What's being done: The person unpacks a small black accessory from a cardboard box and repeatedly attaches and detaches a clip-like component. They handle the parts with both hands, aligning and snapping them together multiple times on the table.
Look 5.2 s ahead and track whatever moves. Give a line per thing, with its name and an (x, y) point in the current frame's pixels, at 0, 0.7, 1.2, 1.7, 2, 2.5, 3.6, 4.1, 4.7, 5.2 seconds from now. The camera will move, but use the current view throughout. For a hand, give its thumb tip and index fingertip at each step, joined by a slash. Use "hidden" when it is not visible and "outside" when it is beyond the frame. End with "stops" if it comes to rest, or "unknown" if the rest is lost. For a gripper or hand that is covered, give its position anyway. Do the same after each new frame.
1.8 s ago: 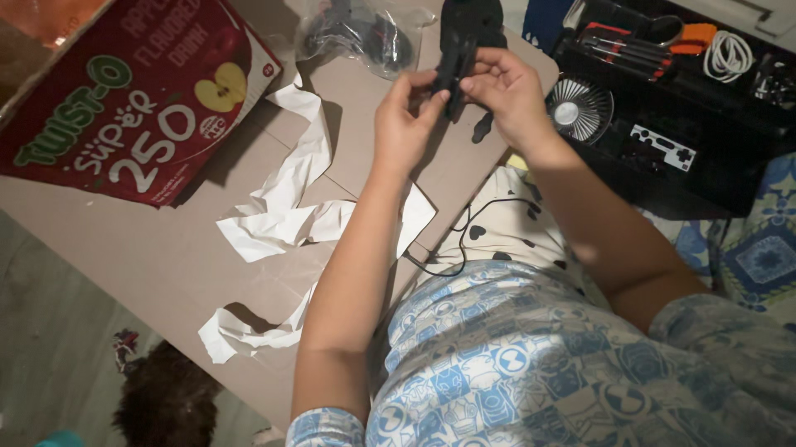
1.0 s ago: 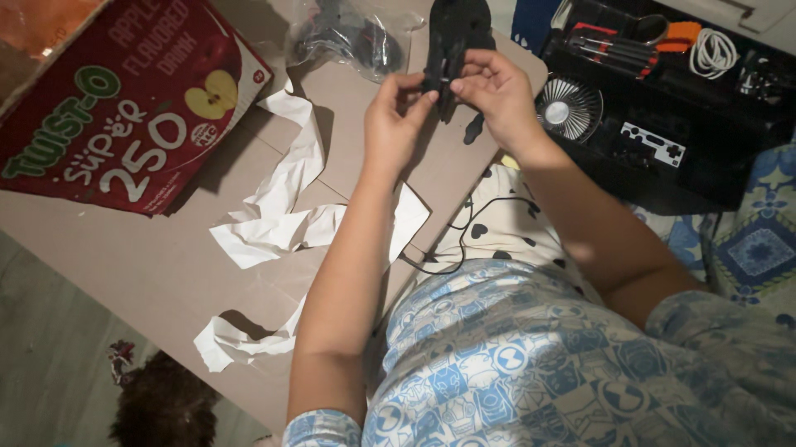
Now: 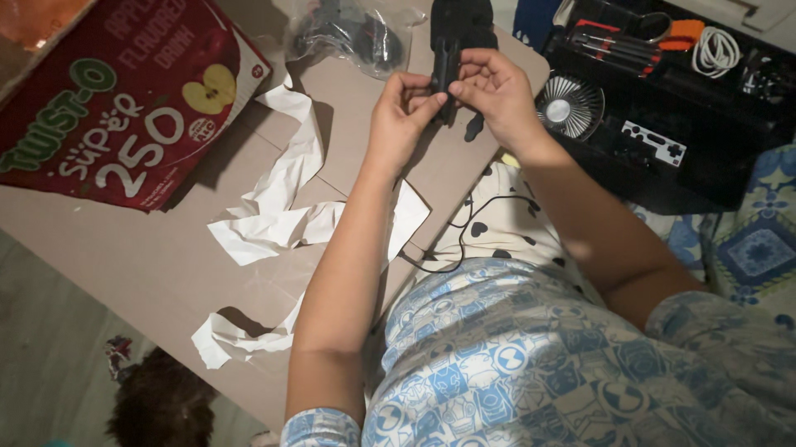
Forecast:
black clip with metal bolt: (445, 75) (416, 64) (411, 57) (409, 57) (412, 55) (407, 51) (415, 59) stops
small black wing knob: (474, 128) (474, 128) (484, 117) (461, 87) (461, 71) hidden (443, 60) stops
black rounded mount base: (463, 22) (463, 22) (463, 22) (463, 22) (463, 22) (438, 31) (434, 119) stops
left hand: (441, 98)/(429, 85) (412, 80)/(406, 73) (408, 76)/(398, 69) (406, 73)/(398, 53) (408, 72)/(400, 64) (396, 67)/(391, 58) (418, 78)/(401, 66) stops
right hand: (459, 86)/(460, 58) (467, 114)/(469, 83) (473, 134)/(472, 106) (458, 82)/(455, 65) (461, 76)/(460, 58) (436, 55)/(442, 43) (455, 61)/(448, 35) stops

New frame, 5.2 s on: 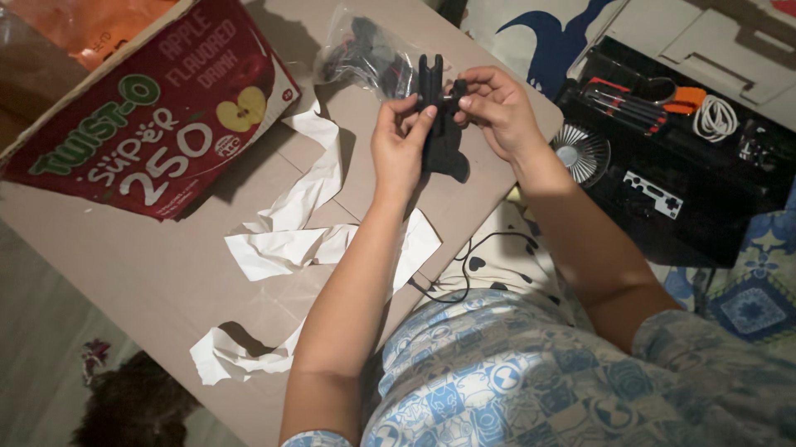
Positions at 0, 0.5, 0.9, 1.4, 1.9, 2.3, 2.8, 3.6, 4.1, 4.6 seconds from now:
right hand: (466, 100)/(464, 79) (469, 97)/(467, 77) (467, 102)/(467, 79) (467, 93)/(463, 83) (464, 98)/(460, 90) (471, 86)/(459, 109) (474, 85)/(467, 90) (463, 97)/(455, 84) (479, 86)/(462, 113) (487, 86)/(457, 86)

